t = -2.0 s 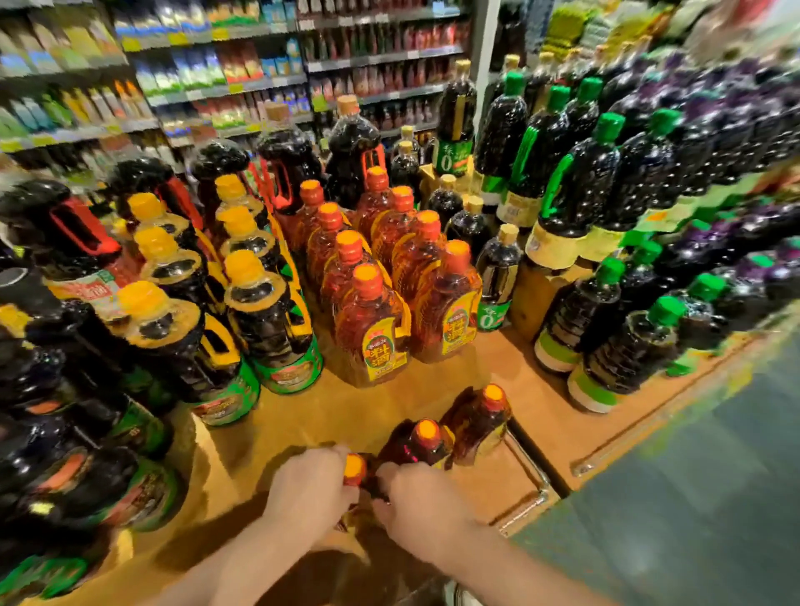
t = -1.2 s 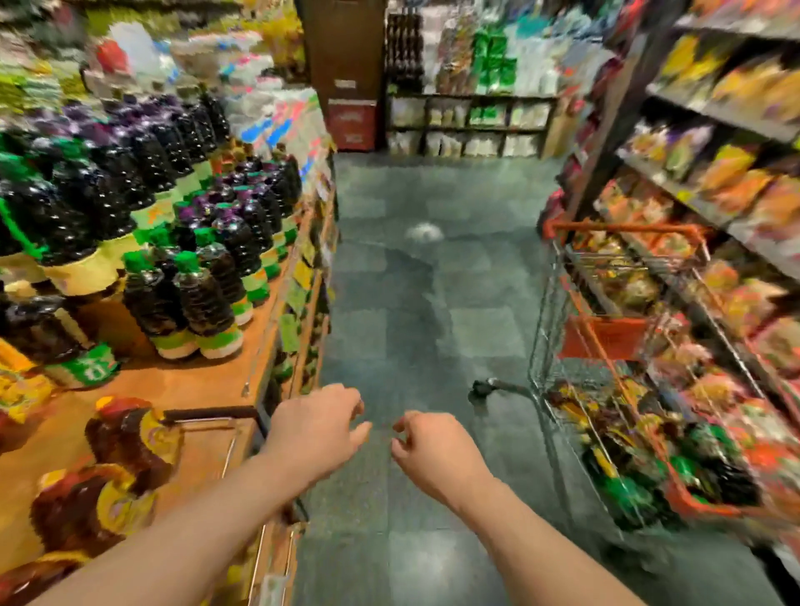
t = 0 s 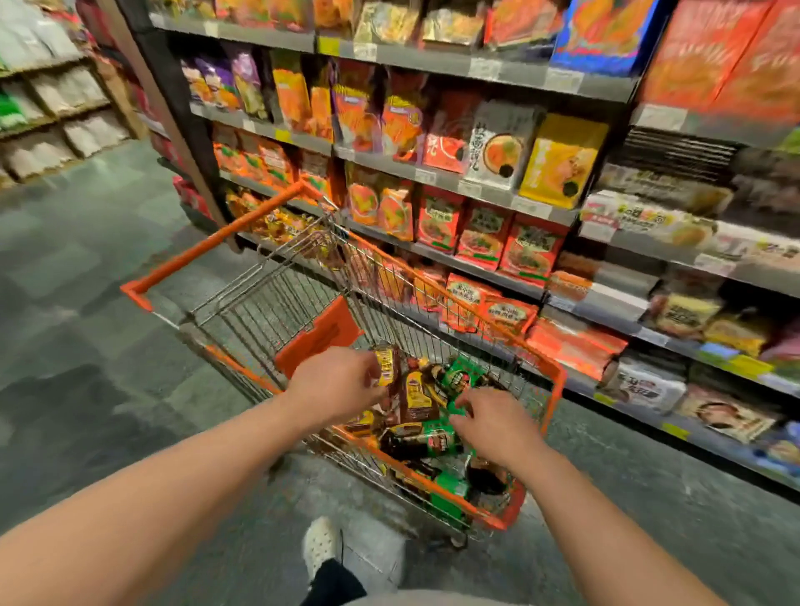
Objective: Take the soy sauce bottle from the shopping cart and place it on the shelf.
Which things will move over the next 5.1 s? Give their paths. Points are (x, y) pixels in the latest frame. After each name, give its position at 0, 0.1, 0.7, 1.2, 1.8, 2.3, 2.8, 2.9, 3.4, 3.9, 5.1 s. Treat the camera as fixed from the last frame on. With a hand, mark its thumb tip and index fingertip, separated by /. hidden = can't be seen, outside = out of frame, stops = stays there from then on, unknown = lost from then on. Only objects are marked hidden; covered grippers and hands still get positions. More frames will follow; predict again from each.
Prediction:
amber cooking wine bottle with red cap: (359, 425) (359, 425) (359, 425) (359, 425) (356, 420) (365, 357) (308, 298) (290, 289) (99, 337) hidden hidden
left hand: (389, 381)/(376, 369) (370, 356)/(361, 344) (360, 371)/(363, 363) (363, 405)/(366, 393) (359, 419)/(359, 396) (365, 359)/(360, 332) (314, 303)/(302, 256) (295, 290)/(280, 240) (90, 330)/(36, 287) unknown
right hand: (443, 415)/(447, 404) (413, 405)/(421, 393) (369, 404)/(377, 412) (374, 425)/(389, 434) (364, 430)/(369, 437) (377, 365)/(385, 369) (335, 293)/(344, 297) (320, 274)/(328, 282) (118, 294)/(150, 280) outside unknown

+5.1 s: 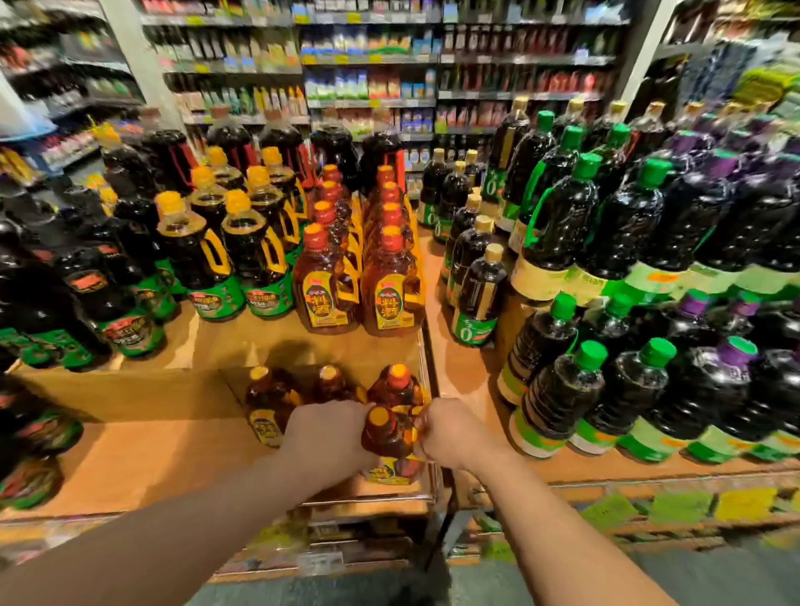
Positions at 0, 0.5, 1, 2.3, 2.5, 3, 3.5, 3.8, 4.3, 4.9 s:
amber cooking wine bottle with red cap: (390, 450) (402, 454) (405, 469) stops
left hand: (379, 453)/(366, 426) (412, 439)/(395, 411) (417, 415)/(418, 375) unknown
right hand: (425, 438)/(427, 443) (425, 436)/(430, 438) (459, 386)/(471, 387) unknown

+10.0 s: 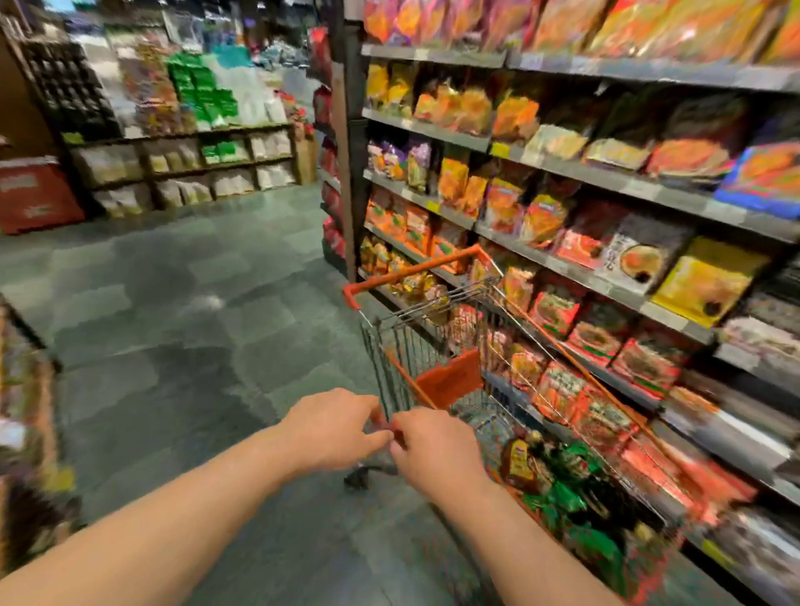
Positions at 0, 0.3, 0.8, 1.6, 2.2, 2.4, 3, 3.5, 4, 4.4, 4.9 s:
amber cooking wine bottle with red cap: (520, 462) (520, 462) (520, 462) (520, 462) (508, 459) (505, 445) (505, 395) (511, 394) outside hidden hidden
left hand: (395, 432)/(383, 419) (440, 373)/(426, 363) (487, 369)/(476, 362) (519, 437)/(501, 431) (518, 453)/(502, 448) (513, 444)/(499, 430) (511, 391)/(508, 375) (504, 389)/(561, 366) outside unknown
right hand: (387, 427)/(390, 421) (436, 373)/(438, 372) (509, 405)/(506, 417) (536, 474)/(531, 483) (525, 461)/(527, 471) (519, 450)/(522, 458) (532, 406)/(531, 414) (557, 421)/(567, 438) unknown

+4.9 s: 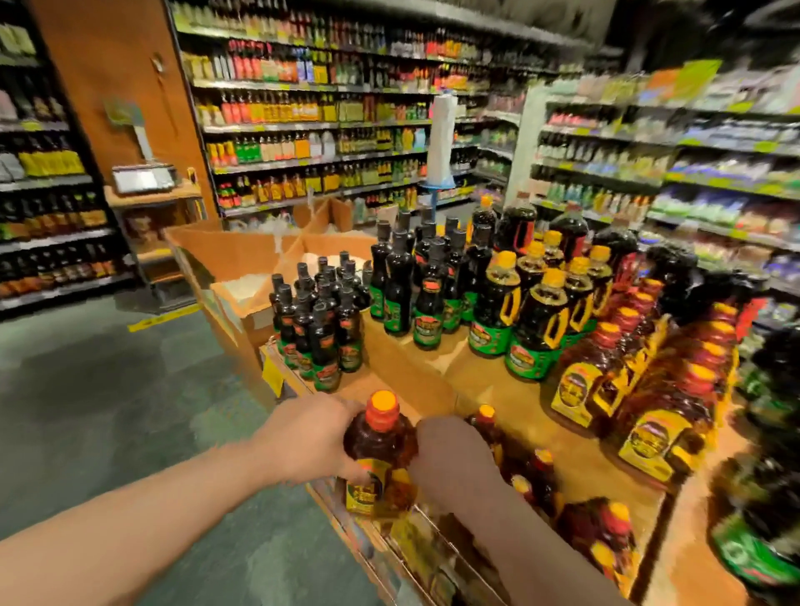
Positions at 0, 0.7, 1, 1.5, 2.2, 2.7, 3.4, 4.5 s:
amber cooking wine bottle with red cap: (379, 460) (449, 460) (452, 466) (449, 475) stops
left hand: (369, 465)/(363, 418) (439, 452)/(460, 414) (452, 461)/(474, 429) (455, 445)/(497, 411) outside unknown
right hand: (421, 445)/(425, 443) (486, 461)/(485, 466) (493, 464)/(487, 468) (483, 451)/(490, 456) outside unknown

